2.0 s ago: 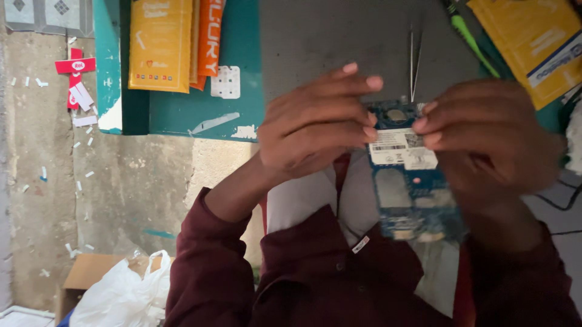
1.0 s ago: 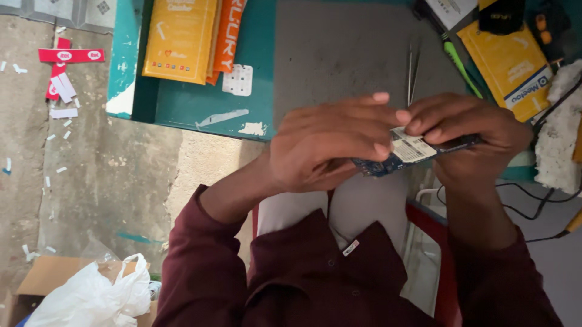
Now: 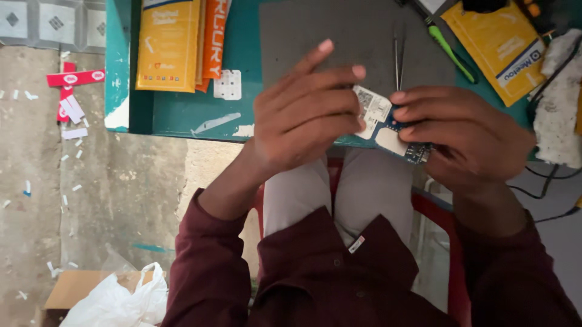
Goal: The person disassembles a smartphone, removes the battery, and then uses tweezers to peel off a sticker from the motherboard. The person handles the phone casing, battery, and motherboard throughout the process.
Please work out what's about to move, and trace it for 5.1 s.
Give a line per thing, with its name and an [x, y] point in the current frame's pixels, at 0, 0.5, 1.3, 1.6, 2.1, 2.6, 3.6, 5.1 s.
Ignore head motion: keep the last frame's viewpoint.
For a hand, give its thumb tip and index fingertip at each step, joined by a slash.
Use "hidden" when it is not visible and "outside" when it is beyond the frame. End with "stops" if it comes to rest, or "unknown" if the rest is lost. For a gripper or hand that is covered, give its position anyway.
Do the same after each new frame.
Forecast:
blue phone motherboard: [377, 123] [379, 88] [330, 48] [327, 45] [325, 48] [334, 54] [324, 54] [327, 52]
metal tweezers: [399, 62] [399, 62] [399, 62] [391, 77] [558, 44] [498, 85] [388, 130] [351, 128]
left hand: [357, 115]/[357, 119] [367, 107]/[378, 63] [313, 51]/[327, 47] [308, 52]/[322, 48] [308, 52]/[324, 48] [314, 62]/[333, 46] [312, 72]/[329, 62] [320, 73]/[339, 86]
right hand: [390, 125]/[405, 120] [388, 116]/[403, 113] [426, 69]/[394, 56] [409, 59]/[395, 57] [513, 49]/[529, 26] [504, 85]/[528, 57] [422, 143]/[420, 110] [375, 138]/[380, 114]

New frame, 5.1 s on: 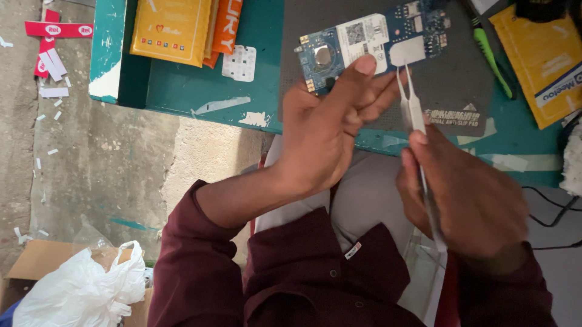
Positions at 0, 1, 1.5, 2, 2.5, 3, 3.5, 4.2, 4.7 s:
blue phone motherboard: [373, 47] [365, 33] [356, 27] [372, 25] [368, 60] [323, 72] [368, 119] [374, 136] [370, 141]
metal tweezers: [421, 154] [390, 120] [431, 141] [493, 143] [532, 173] [550, 162] [471, 198] [460, 199] [469, 194]
left hand: [361, 71]/[378, 89] [342, 55]/[367, 52] [335, 51]/[360, 50] [345, 56]/[361, 57] [356, 56]/[362, 41] [335, 41]/[355, 68] [380, 70]/[418, 125] [402, 96]/[415, 137] [400, 105]/[410, 141]
right hand: [404, 154]/[420, 130] [382, 138]/[381, 121] [408, 144]/[417, 126] [482, 144]/[496, 118] [518, 183]/[543, 163] [536, 182]/[560, 169] [468, 208]/[442, 175] [434, 201]/[434, 177] [454, 197]/[441, 171]

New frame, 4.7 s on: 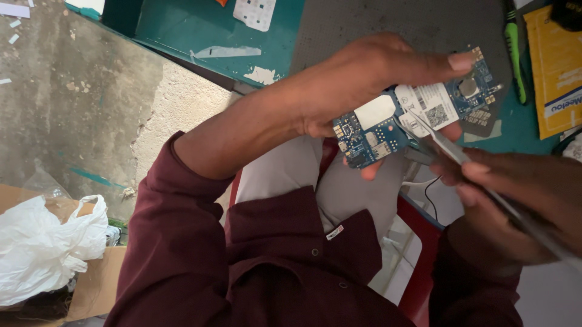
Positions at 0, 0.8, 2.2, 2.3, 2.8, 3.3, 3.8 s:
blue phone motherboard: [416, 108] [417, 78] [405, 62] [405, 61] [402, 59] [395, 52] [407, 43]
metal tweezers: [491, 189] [507, 132] [456, 193] [455, 193] [448, 188] [430, 181] [487, 163]
left hand: [480, 61]/[453, 118] [453, 17]/[460, 92] [403, 13]/[450, 50] [404, 12]/[449, 47] [398, 12]/[448, 43] [389, 1]/[439, 39] outside/[459, 21]
right hand: [469, 191]/[467, 161] [497, 132]/[501, 107] [439, 211]/[422, 170] [436, 212]/[424, 170] [445, 206]/[424, 163] [409, 175]/[406, 148] [485, 147]/[470, 111]

